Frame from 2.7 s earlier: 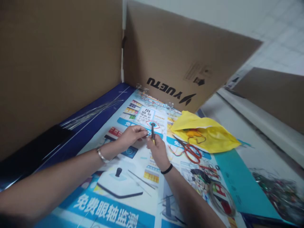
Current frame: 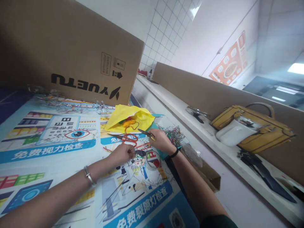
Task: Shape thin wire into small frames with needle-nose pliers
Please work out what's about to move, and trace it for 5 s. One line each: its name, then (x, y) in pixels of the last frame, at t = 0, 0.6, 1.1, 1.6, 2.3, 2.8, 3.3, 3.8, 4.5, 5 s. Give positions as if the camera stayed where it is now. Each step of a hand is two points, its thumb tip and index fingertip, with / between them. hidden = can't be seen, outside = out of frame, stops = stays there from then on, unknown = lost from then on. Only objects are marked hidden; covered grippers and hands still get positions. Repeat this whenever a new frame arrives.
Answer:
yellow-handled needle-nose pliers: (148, 134) (121, 137) (89, 141) (98, 140) (89, 145) (114, 144) (95, 162) (129, 146) (71, 142) (76, 143)
small bent wire piece: (135, 152) (114, 145) (70, 139) (90, 148) (66, 142) (58, 146) (61, 146) (65, 145) (63, 148) (67, 149)
left hand: (134, 156)/(133, 158) (114, 143)/(112, 147) (69, 144)/(70, 148) (87, 148)/(88, 151) (66, 146)/(65, 150) (59, 144)/(58, 148) (63, 144)/(63, 147) (67, 145)/(65, 149) (60, 147)/(64, 151) (66, 147)/(63, 153)
right hand: (152, 139)/(149, 138) (121, 144)/(120, 144) (86, 152)/(89, 150) (94, 149)/(97, 150) (84, 153)/(87, 153) (113, 150)/(114, 150) (100, 164)/(101, 161) (131, 150)/(132, 148) (66, 149)/(69, 150) (68, 152)/(72, 152)

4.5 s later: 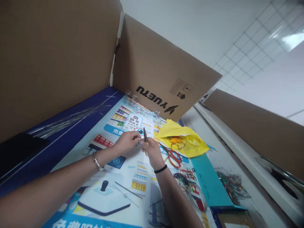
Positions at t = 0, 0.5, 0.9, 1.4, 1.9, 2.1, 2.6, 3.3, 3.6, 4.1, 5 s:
yellow-handled needle-nose pliers: (145, 137) (145, 139) (147, 138) (145, 144) (140, 147) stops
small bent wire piece: (141, 139) (141, 141) (142, 141) (137, 132) (137, 131) (137, 131) (137, 131) (138, 132) (138, 133) (138, 133) (138, 136)
left hand: (140, 138)/(140, 142) (142, 140)/(139, 143) (143, 140)/(140, 142) (138, 128)/(134, 130) (137, 127)/(134, 129) (137, 128)/(135, 129) (138, 129)/(135, 130) (139, 130)/(137, 130) (138, 131)/(137, 132) (138, 131)/(137, 131) (140, 133)/(136, 133)
right hand: (142, 141)/(142, 143) (141, 143)/(141, 144) (142, 143)/(142, 143) (148, 140)/(141, 145) (141, 144)/(136, 150) (141, 144)/(136, 150) (141, 144)/(136, 150) (141, 146)/(136, 151) (141, 145)/(137, 151) (141, 145)/(137, 151) (139, 147)/(137, 153)

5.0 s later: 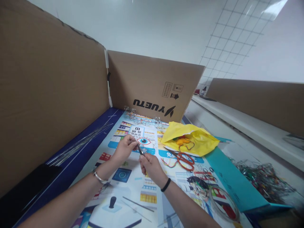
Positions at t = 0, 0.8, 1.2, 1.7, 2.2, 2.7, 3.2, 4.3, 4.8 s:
yellow-handled needle-nose pliers: (143, 155) (145, 156) (145, 156) (145, 156) (137, 168) (143, 157) stops
small bent wire piece: (138, 145) (140, 145) (140, 146) (140, 146) (135, 140) (140, 146) stops
right hand: (140, 156)/(140, 163) (143, 159)/(145, 165) (143, 158)/(144, 165) (144, 158)/(143, 165) (137, 168)/(141, 174) (143, 160)/(143, 167) stops

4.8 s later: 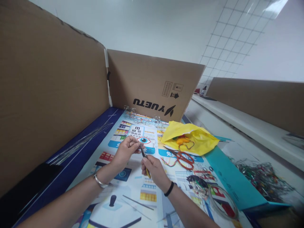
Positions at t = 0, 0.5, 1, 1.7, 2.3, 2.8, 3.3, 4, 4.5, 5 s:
left hand: (142, 143)/(137, 144) (141, 145)/(137, 146) (142, 146)/(137, 147) (142, 145)/(143, 146) (137, 142)/(138, 145) (139, 144)/(140, 147) (140, 145)/(141, 147) (140, 147)/(141, 146) (140, 147)/(141, 147) (141, 148)/(137, 146)

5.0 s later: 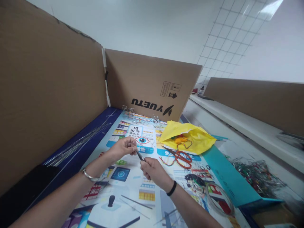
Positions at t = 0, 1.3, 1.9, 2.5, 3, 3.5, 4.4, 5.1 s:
yellow-handled needle-nose pliers: (142, 159) (146, 158) (145, 157) (144, 157) (143, 159) (143, 161) (141, 170) (148, 156)
small bent wire piece: (136, 149) (140, 150) (142, 147) (142, 146) (140, 148) (137, 150) (138, 148) (141, 160)
left hand: (139, 148)/(135, 146) (141, 147)/(136, 146) (142, 146)/(137, 147) (141, 146)/(137, 147) (140, 147)/(137, 148) (137, 149)/(137, 149) (134, 149)/(137, 150) (140, 163)/(142, 161)
right hand: (140, 161)/(143, 169) (144, 161)/(147, 168) (144, 159)/(145, 166) (142, 159)/(143, 167) (142, 160)/(142, 170) (142, 163)/(148, 170) (141, 173)/(144, 173) (144, 161)/(145, 162)

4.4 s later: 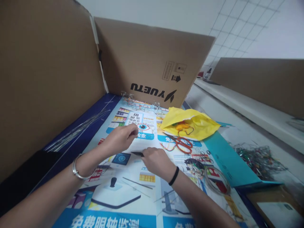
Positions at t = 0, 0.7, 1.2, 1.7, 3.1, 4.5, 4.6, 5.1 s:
yellow-handled needle-nose pliers: (141, 154) (148, 141) (151, 140) (150, 140) (147, 146) stops
small bent wire piece: (137, 134) (141, 145) (145, 145) (144, 146) (111, 150) (96, 157) (96, 157) (102, 153)
left hand: (133, 134)/(136, 136) (140, 148)/(142, 146) (145, 144)/(142, 146) (144, 145)/(142, 147) (108, 155)/(107, 158) (94, 162)/(95, 163) (94, 162)/(96, 161) (103, 156)/(101, 157)
right hand: (142, 157)/(145, 156) (144, 146)/(145, 147) (147, 144)/(148, 146) (146, 145)/(147, 147) (143, 148)/(145, 150) stops

